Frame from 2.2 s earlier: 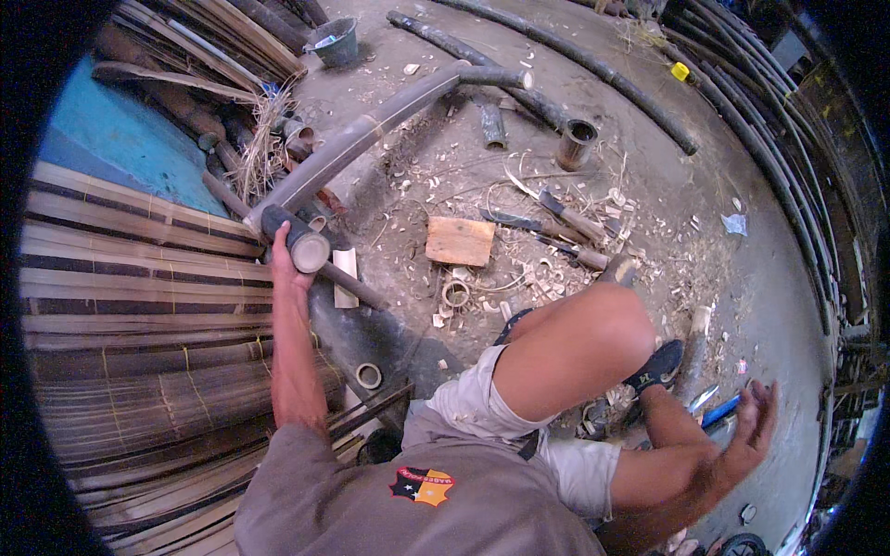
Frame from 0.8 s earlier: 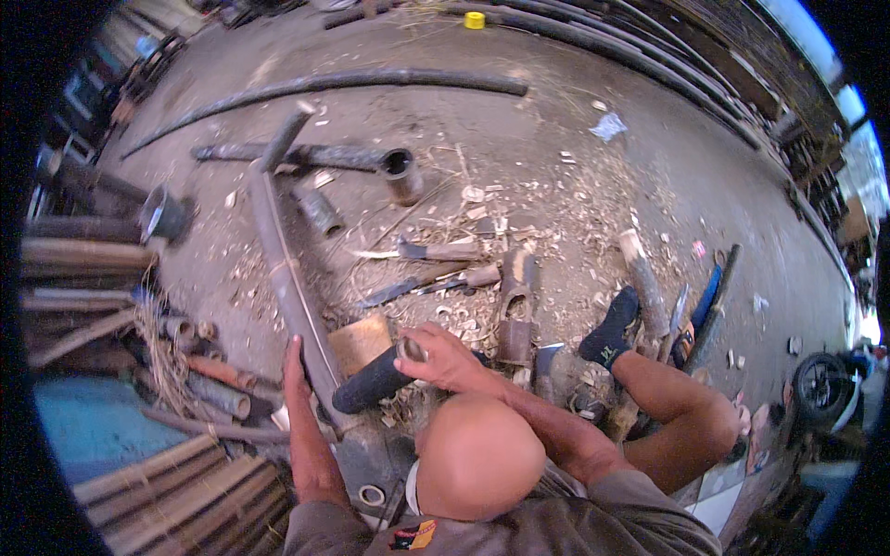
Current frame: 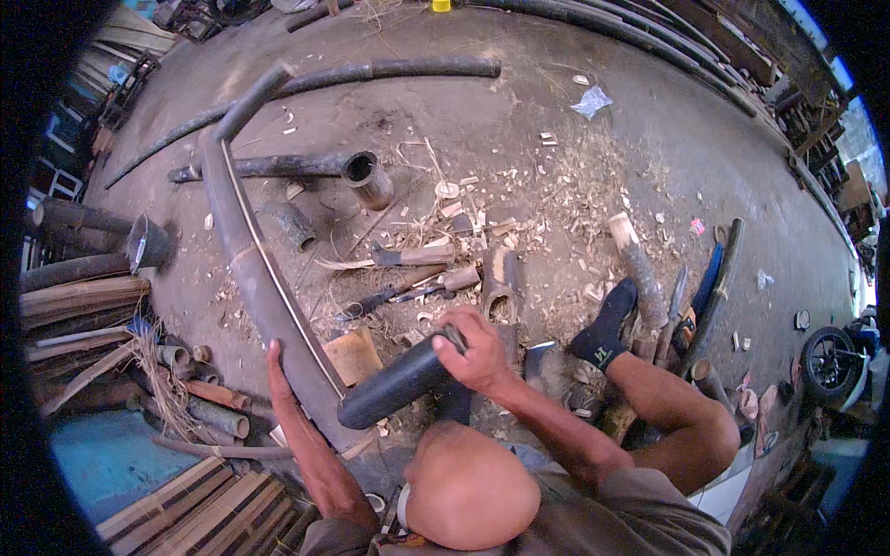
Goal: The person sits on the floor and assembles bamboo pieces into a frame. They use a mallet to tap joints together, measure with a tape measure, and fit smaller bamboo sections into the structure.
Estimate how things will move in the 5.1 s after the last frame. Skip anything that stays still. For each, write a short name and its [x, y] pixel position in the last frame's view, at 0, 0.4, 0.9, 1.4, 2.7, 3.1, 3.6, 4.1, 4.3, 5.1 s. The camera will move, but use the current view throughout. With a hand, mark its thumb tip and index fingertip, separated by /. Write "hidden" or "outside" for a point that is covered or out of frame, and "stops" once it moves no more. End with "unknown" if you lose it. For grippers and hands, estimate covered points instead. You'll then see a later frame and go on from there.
bamboo frame with two crosspieces: [250, 271] [370, 187] [480, 206] [474, 200] [478, 197] [473, 195] [474, 215] [476, 207] stops
short notched brown bamboo piece: [501, 306] [501, 306] [501, 306] [501, 306] [531, 299] [536, 335] stops
left hand: [271, 342]/[294, 340] [366, 272]/[364, 271] [482, 252]/[465, 262] [487, 304]/[462, 261] [505, 344]/[510, 307] [510, 334]/[510, 300] [423, 279]/[418, 241] [427, 296]/[427, 245] [422, 291]/[418, 246] [427, 298]/[436, 261]
right hand: [439, 342]/[442, 323] [544, 360]/[545, 350] [605, 337]/[599, 334] [585, 308]/[594, 302] [507, 369]/[540, 344] [518, 362]/[549, 341] [596, 308]/[589, 310] [602, 307]/[594, 309] [602, 306]/[596, 309] [593, 303]/[584, 306]

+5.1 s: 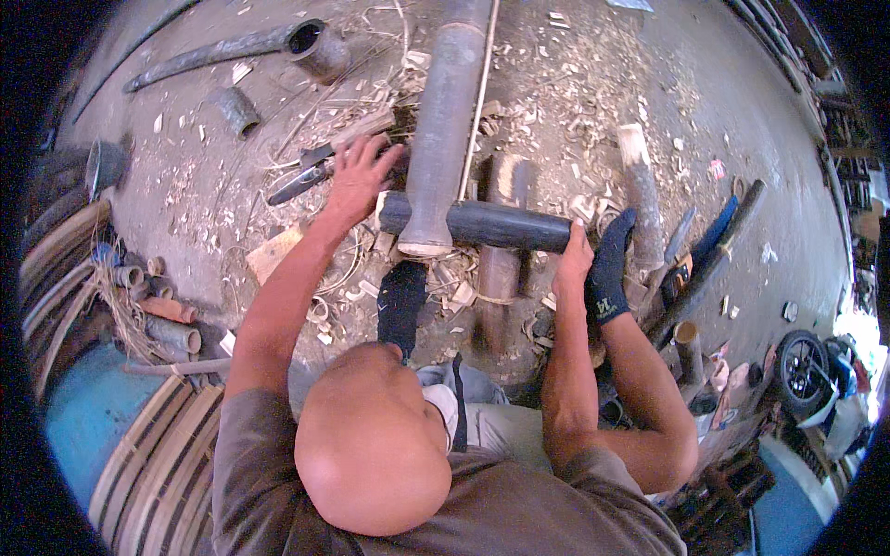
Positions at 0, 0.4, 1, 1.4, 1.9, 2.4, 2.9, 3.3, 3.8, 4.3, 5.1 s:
bamboo frame with two crosspieces: [452, 83] [475, 88] [433, 77] [440, 84] [441, 83] [445, 88] [453, 89] stops
short notched brown bamboo piece: [503, 250] [503, 250] [503, 250] [500, 251] [474, 285] stops
green and black tape measure: hidden hidden hidden hidden hidden hidden hidden hidden hidden [618, 326] [691, 379]
long straight knife with wooden handle: [317, 172] [321, 174] [298, 186] stops
chisel with stubby wooden handle: hidden [406, 160] [361, 164] stops
left hand: [383, 186]/[396, 144] [396, 176]/[396, 148] [465, 236]/[469, 188] [488, 250]/[486, 202] [496, 253]/[495, 204] [499, 240]/[503, 197] [303, 274]/[302, 261] [348, 311]/[322, 292] [316, 277]/[302, 256] [261, 254]/[250, 232] [176, 209]/[177, 163]
right hand: [582, 220]/[571, 220] [616, 220]/[607, 220] [552, 229]/[555, 231] [475, 283]/[527, 266] [525, 227]/[541, 214] [576, 226]/[576, 212] [621, 315]/[628, 291] [590, 334]/[606, 309] [713, 481]/[729, 468] [608, 334]/[621, 326] [589, 298]/[590, 292]

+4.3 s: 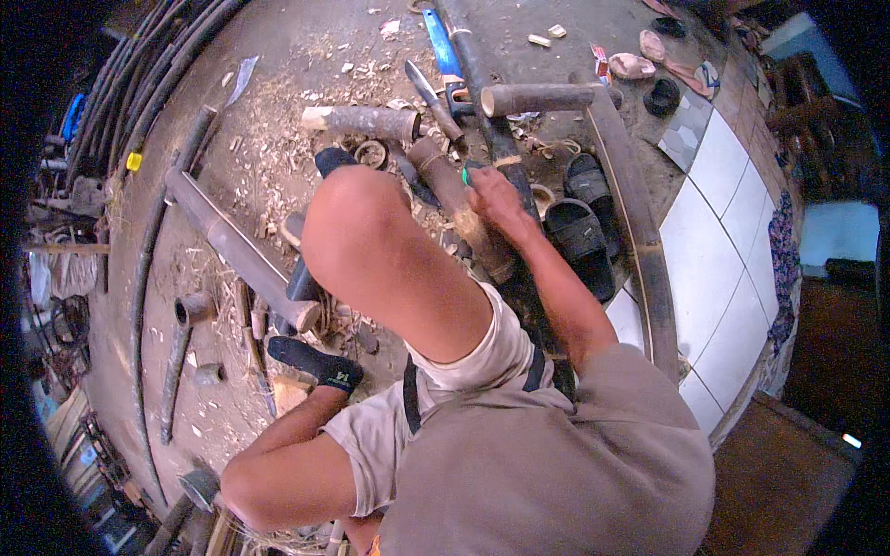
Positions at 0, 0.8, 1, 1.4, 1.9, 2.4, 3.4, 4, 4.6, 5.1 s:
green and black tape measure: [470, 175] [497, 112] [507, 87] [537, 23] [354, 260] [340, 269] [331, 282] [326, 291] [321, 289] [334, 266]
left hand: [274, 414]/[266, 413] [188, 416]/[178, 404] [184, 380]/[174, 365] [281, 264]/[267, 240] [365, 271]/[356, 240] [341, 277]/[341, 248] [340, 290]/[333, 267] [338, 290]/[326, 271] [333, 288]/[320, 271] [340, 268]/[328, 245]
right hand: [473, 188]/[472, 172] [463, 190]/[462, 185] [477, 167]/[478, 158] [519, 20]/[529, 8] [354, 243]/[363, 249] [352, 236]/[359, 243] [359, 208]/[366, 188] [348, 209]/[359, 187] [332, 228]/[348, 224] [342, 250]/[347, 251]

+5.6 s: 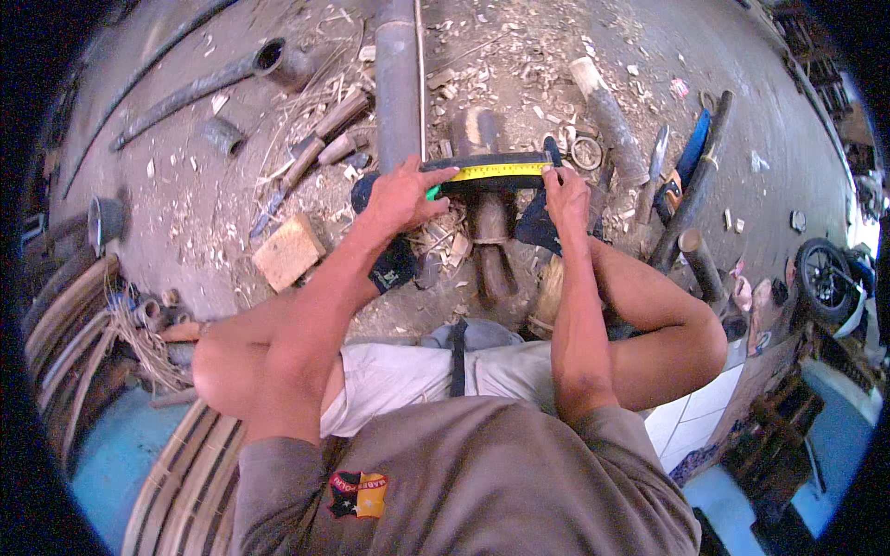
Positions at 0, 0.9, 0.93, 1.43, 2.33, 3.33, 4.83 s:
green and black tape measure: [434, 189] [420, 192] [420, 188] [423, 183] [436, 213] [322, 206] [333, 222]
long dark bamboo pole: [693, 195] [693, 195] [693, 195] [693, 195] [693, 195] [693, 195] [658, 218]
short knife with brown handle: [494, 275] [486, 283] [483, 283] [471, 196] [472, 198] [448, 273] [463, 293]
left hand: [441, 206]/[453, 174] [430, 206]/[432, 178] [429, 205]/[432, 178] [430, 204]/[431, 180] [433, 231]/[425, 212] [324, 192]/[299, 179] [419, 209]/[413, 165]
right hand: [549, 168]/[554, 173] [490, 293]/[506, 272] [487, 294]/[505, 274] [472, 202]/[481, 209] [467, 202]/[479, 208] [448, 283]/[455, 272] [590, 298]/[602, 300]

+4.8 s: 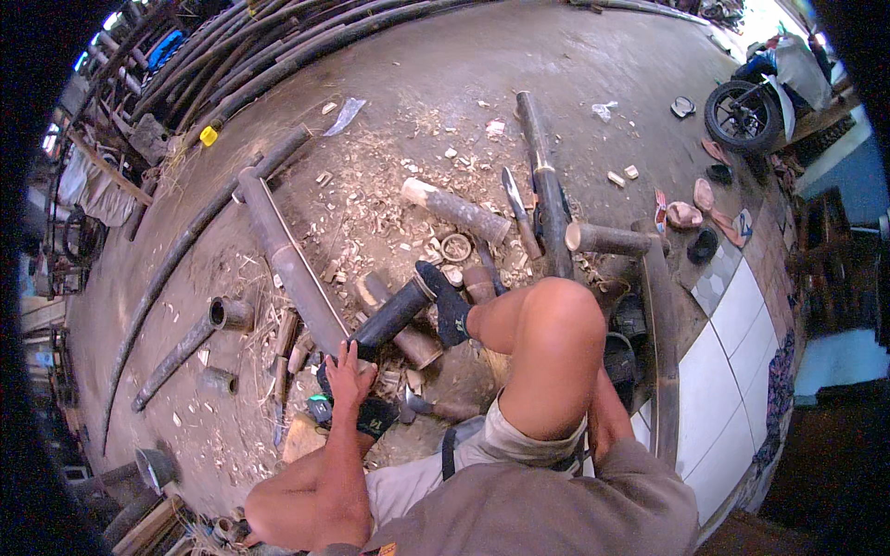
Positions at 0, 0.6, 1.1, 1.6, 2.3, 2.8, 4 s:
long dark bamboo pole: [556, 236] [562, 222] [487, 172] [403, 88] [294, 205] [311, 218] [270, 276]
left hand: [374, 370]/[351, 343] [377, 314]/[351, 284] [309, 215]/[264, 142] [351, 271]/[294, 228] [347, 288]/[312, 247] [334, 292]/[305, 263] [306, 290]/[292, 274]
right hand: [551, 342]/[566, 334] [594, 313]/[619, 278] [730, 203]/[769, 181] unknown

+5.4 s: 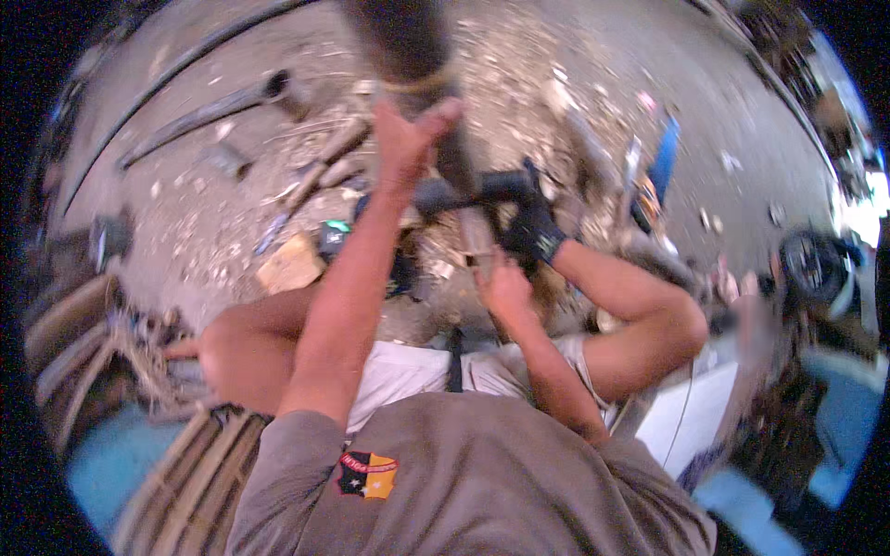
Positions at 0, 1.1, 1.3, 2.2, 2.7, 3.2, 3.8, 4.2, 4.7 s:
long dark bamboo pole: [403, 42] [244, 175] [252, 191] [204, 204] stops
chisel with stubby wooden handle: [339, 172] [339, 172] [339, 172] [339, 172] [339, 172] [339, 172] [339, 172] [348, 172] [345, 141]
left hand: [464, 107]/[440, 82] [282, 186]/[327, 167] [282, 193]/[314, 179] [344, 158]/[329, 150] [470, 199]/[471, 171] [464, 209]/[463, 183] [300, 167]/[294, 166] [358, 191]/[341, 171] [339, 167]/[331, 139]
right hand: [480, 271]/[497, 258] [466, 250]/[478, 211] [436, 237]/[447, 198] [599, 162]/[616, 156] [597, 91]/[610, 75] [590, 145]/[604, 124] [589, 183]/[614, 166] [591, 190]/[617, 172] [583, 187]/[611, 172]

